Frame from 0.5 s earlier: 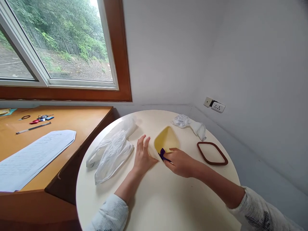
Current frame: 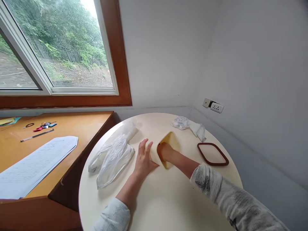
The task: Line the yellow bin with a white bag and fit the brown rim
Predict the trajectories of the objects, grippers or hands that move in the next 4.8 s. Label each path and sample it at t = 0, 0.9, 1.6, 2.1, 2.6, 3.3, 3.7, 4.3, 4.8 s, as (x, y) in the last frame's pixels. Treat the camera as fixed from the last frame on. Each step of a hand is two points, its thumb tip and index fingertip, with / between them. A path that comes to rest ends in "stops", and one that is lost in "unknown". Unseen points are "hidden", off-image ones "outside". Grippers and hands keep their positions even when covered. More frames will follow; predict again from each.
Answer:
yellow plastic bin: (164, 146) (160, 144) (160, 141) (156, 144) (157, 146) (155, 144) (159, 138) (164, 132) (164, 132)
purple cloth: (172, 150) (187, 140) (145, 137) (163, 155) (177, 124) (198, 152) (215, 149) (200, 166) (181, 188)
brown square rim: (213, 154) (213, 154) (213, 154) (213, 154) (213, 154) (213, 154) (213, 154) (213, 159) (182, 171)
left hand: (159, 159)/(153, 142) (159, 159)/(145, 138) (157, 158)/(146, 138) (158, 159)/(146, 136) (157, 160)/(146, 137) (157, 157)/(143, 136) unknown

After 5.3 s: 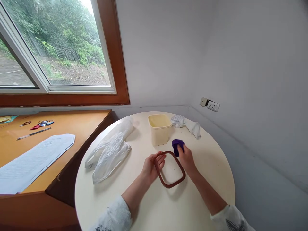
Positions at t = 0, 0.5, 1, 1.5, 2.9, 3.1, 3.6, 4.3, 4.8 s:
purple cloth: (178, 146) (151, 160) (157, 181) (179, 149) (174, 170) (191, 157) (196, 150) stops
brown square rim: (170, 169) (166, 172) (164, 167) (166, 169) (159, 166) (160, 167) (161, 169) (164, 169) (197, 153)
left hand: (159, 156)/(161, 152) (149, 150)/(157, 152) (156, 161)/(158, 150) (154, 165)/(158, 150) (151, 158)/(151, 149) (151, 156)/(151, 149) (152, 157)/(153, 150) (155, 155)/(156, 151) (150, 151)/(151, 149)
right hand: (178, 147)/(174, 149) (153, 162)/(149, 166) (162, 178)/(159, 188) (181, 147)/(181, 153) (175, 157)/(169, 157) (191, 148)/(188, 146) (200, 143)/(199, 140) (173, 159)/(170, 159) (206, 154)/(207, 151)

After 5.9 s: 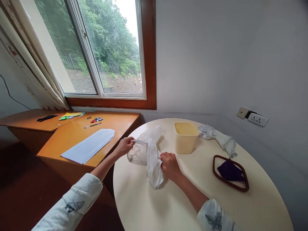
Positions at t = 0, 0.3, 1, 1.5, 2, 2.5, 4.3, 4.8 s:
white plastic bag: (148, 155) (152, 147) (161, 158) (193, 190) (229, 131) (217, 121) (176, 124) (175, 124)
left hand: (135, 143)/(136, 144) (125, 133)/(125, 136) (180, 206)/(188, 190) (165, 187)/(174, 170) (174, 115)/(182, 108) (188, 129)/(185, 119) (177, 124)/(178, 122) (178, 125)/(179, 122)
right hand: (163, 162)/(160, 162) (180, 155)/(178, 158) (174, 166)/(170, 159) (201, 179)/(196, 177) (256, 134)/(257, 129) (235, 112)/(236, 108) (187, 146)/(187, 145) (190, 144)/(188, 140)

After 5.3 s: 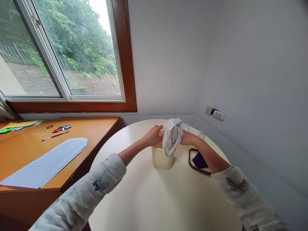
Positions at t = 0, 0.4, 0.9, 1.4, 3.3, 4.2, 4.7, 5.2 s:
yellow plastic bin: (162, 154) (162, 154) (162, 154) (162, 154) (162, 154) (163, 149) (159, 169) (159, 168)
white plastic bag: (172, 136) (166, 139) (173, 142) (166, 149) (164, 154) (163, 157) (160, 180) (160, 183)
left hand: (167, 137)/(166, 133) (160, 128)/(157, 127) (167, 152)/(163, 142) (137, 147)/(137, 146) (149, 149)/(146, 149) (162, 161)/(163, 147) (161, 187)/(160, 167) (138, 158)/(137, 146)
right hand: (174, 142)/(171, 139) (175, 132)/(169, 133) (180, 145)/(177, 143) (202, 153)/(202, 154) (182, 149)/(182, 151) (166, 165)/(172, 142) (167, 192)/(161, 165) (180, 165)/(175, 150)

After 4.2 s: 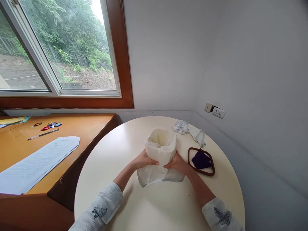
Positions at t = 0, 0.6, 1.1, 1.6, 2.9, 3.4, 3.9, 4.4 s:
yellow plastic bin: (161, 151) (157, 173) (157, 172) (157, 172) (161, 169) (162, 170) (159, 167) (154, 156)
white plastic bag: (161, 159) (157, 185) (157, 189) (155, 191) (158, 181) (159, 181) (159, 181) (156, 171)
left hand: (159, 164)/(161, 147) (158, 193)/(157, 170) (133, 162)/(132, 147) (146, 151)/(147, 151) (148, 150)/(151, 148) (146, 150)/(150, 145) (144, 146)/(147, 146) (142, 140)/(144, 138)
right hand: (164, 167)/(170, 141) (165, 199)/(158, 168) (180, 169)/(174, 152) (157, 182)/(160, 194) (154, 164)/(149, 162) (154, 165)/(148, 159) unknown

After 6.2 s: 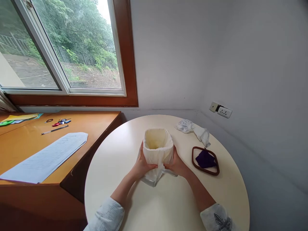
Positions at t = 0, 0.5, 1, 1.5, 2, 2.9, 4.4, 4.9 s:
yellow plastic bin: (158, 151) (158, 148) (158, 148) (158, 148) (158, 148) (159, 149) (165, 162) (165, 162)
brown square rim: (205, 160) (205, 160) (205, 160) (203, 154) (175, 123) (175, 119) stops
white plastic bag: (157, 158) (160, 161) (160, 161) (160, 161) (160, 161) (158, 160) (164, 173) (164, 173)
right hand: (163, 167)/(171, 141) (200, 162)/(199, 162) (201, 169)/(199, 167) (201, 162)/(199, 161) (176, 136)/(171, 133) (175, 131)/(172, 129) (175, 133)/(173, 132) (176, 134)/(174, 132)

